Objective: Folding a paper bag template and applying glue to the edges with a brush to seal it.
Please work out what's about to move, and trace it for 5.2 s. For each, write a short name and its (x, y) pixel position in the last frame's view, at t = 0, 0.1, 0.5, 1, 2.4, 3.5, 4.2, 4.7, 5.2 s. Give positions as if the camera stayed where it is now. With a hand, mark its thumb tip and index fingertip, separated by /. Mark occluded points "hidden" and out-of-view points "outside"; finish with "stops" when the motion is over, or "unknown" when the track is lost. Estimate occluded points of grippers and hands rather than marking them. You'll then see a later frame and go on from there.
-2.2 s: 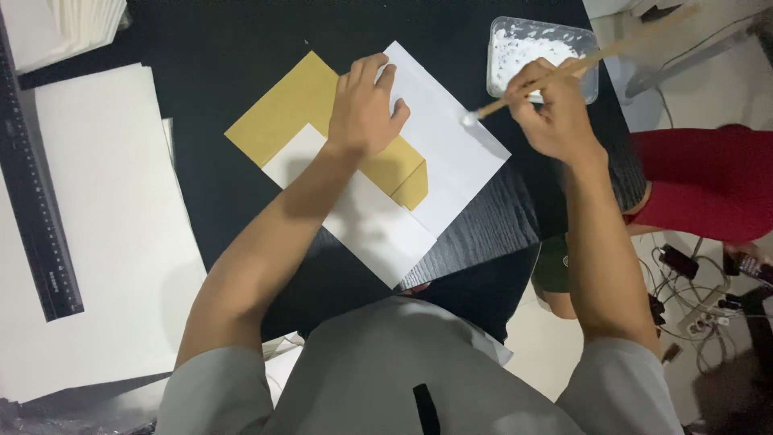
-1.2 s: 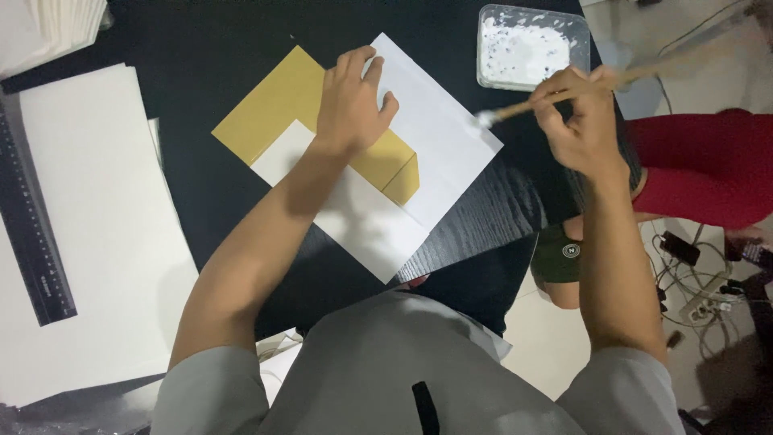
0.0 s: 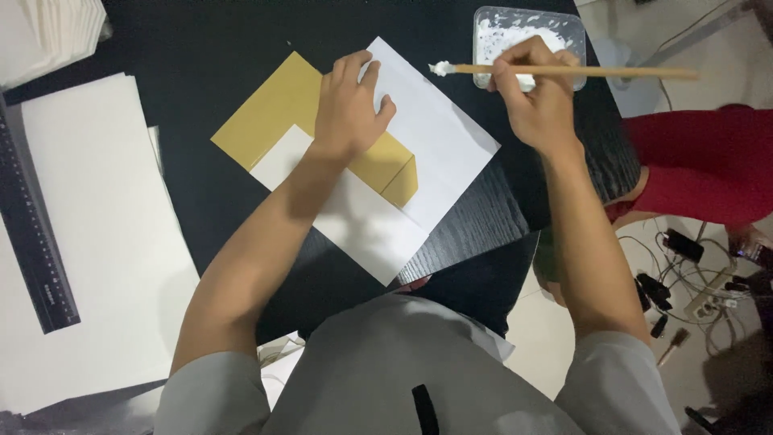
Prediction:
long wooden glue brush: (564, 71) (553, 64) (528, 53) (515, 44) (543, 43) (592, 72) (554, 55) (590, 68) (611, 86)
right hand: (495, 59)/(495, 60) (484, 57)/(482, 51) (467, 59)/(462, 71) (464, 61)/(465, 67) (523, 34)/(504, 39) (523, 82)/(536, 117) (507, 47)/(507, 92) (541, 62)/(549, 110) (580, 68)/(533, 70)

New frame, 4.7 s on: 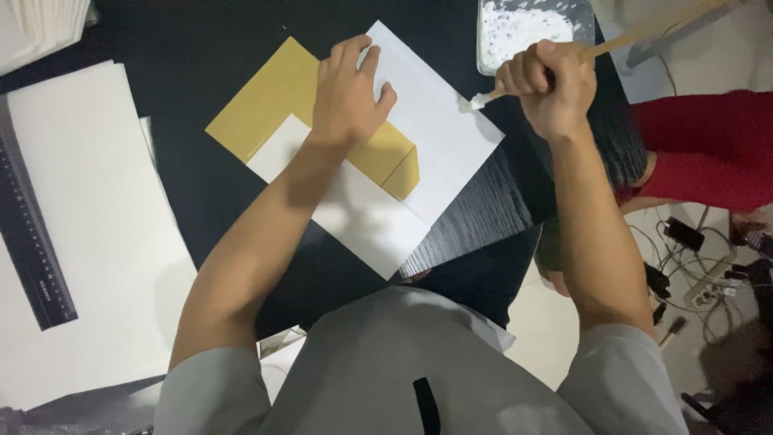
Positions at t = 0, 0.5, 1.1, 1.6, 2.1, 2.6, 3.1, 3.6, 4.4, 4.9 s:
long wooden glue brush: (597, 51) (620, 69) (627, 79) (640, 101) (648, 95) (650, 81) (584, 93) (582, 78) (603, 93) (588, 81)
right hand: (546, 46)/(553, 96) (586, 51)/(537, 54) (548, 78)/(531, 88) (575, 94)/(560, 111) (574, 110)/(569, 108) (567, 104)/(568, 108) (519, 96)/(514, 98) (512, 80)/(503, 80) (530, 105)/(526, 111) (518, 88)/(506, 89)

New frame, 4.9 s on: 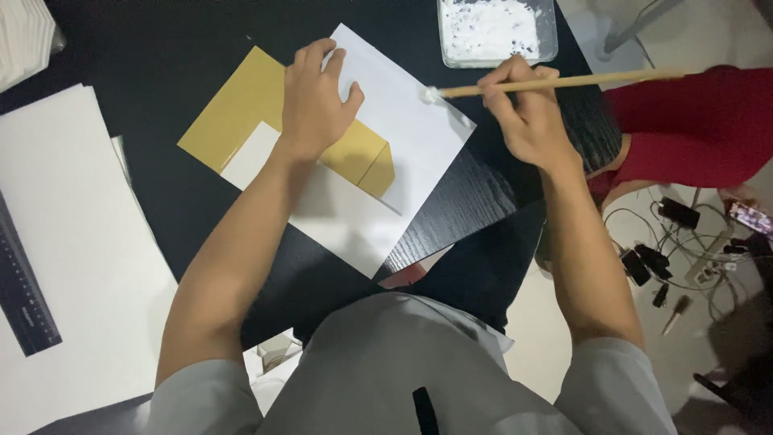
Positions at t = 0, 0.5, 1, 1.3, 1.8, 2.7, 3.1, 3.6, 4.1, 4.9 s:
long wooden glue brush: (556, 83) (610, 81) (611, 86) (604, 90) (589, 82) (576, 56) (571, 47) stops
white paper bag sheet: (365, 155) (365, 155) (365, 155) (365, 155) (365, 155) (365, 155) (365, 155) (365, 155) (358, 140) (361, 133)
left hand: (354, 84)/(342, 53) (356, 85)/(343, 53) (356, 83)/(343, 52) (358, 78)/(350, 56) outside/(344, 1) (273, 204)/(282, 197) (276, 201)/(286, 188) (274, 184)/(283, 179) (280, 190)/(286, 182) (302, 206)/(298, 188)
right hand: (490, 92)/(479, 93) (550, 82)/(549, 79) (541, 104)/(538, 103) (570, 81)/(577, 76) (585, 69)/(581, 67) (593, 48)/(578, 52) (580, 45)/(569, 57) (495, 126)/(482, 138) (478, 116)/(463, 113) (427, 46)/(427, 39)

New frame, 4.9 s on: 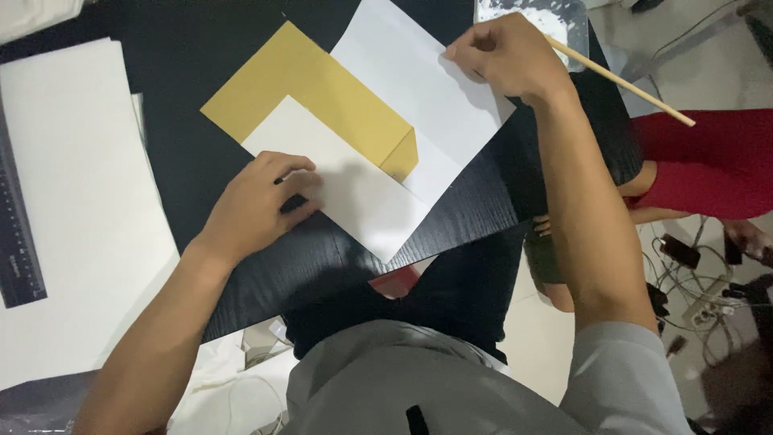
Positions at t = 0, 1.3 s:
white paper bag sheet: (391, 130) (347, 154)
left hand: (318, 203)/(316, 185) (350, 191)/(364, 166)
right hand: (454, 58)/(454, 51) (390, 134)/(387, 130)

